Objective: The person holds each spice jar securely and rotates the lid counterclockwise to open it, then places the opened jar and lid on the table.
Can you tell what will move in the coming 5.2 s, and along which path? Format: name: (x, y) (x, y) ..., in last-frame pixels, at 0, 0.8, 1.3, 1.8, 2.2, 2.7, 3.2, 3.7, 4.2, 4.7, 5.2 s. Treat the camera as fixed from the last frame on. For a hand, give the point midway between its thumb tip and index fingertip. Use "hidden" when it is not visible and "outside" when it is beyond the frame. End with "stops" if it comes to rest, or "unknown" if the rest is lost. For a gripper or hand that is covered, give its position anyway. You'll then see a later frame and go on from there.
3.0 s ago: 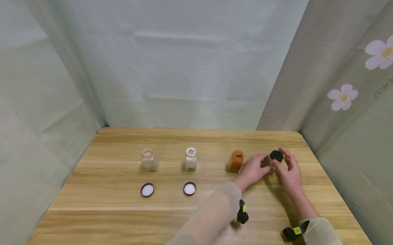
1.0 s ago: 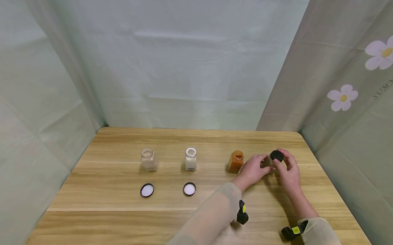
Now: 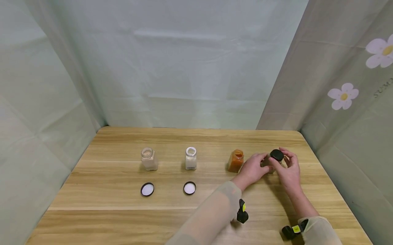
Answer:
black jar lid with white lining: (277, 154) (278, 154) (282, 153) (291, 155) (295, 154) (298, 157) (298, 162) (289, 169) (284, 176) (279, 186) (276, 190)
right hand: (270, 156) (271, 154) (275, 152) (284, 155) (288, 155) (292, 157) (291, 163) (282, 169) (276, 177) (272, 187) (268, 190)

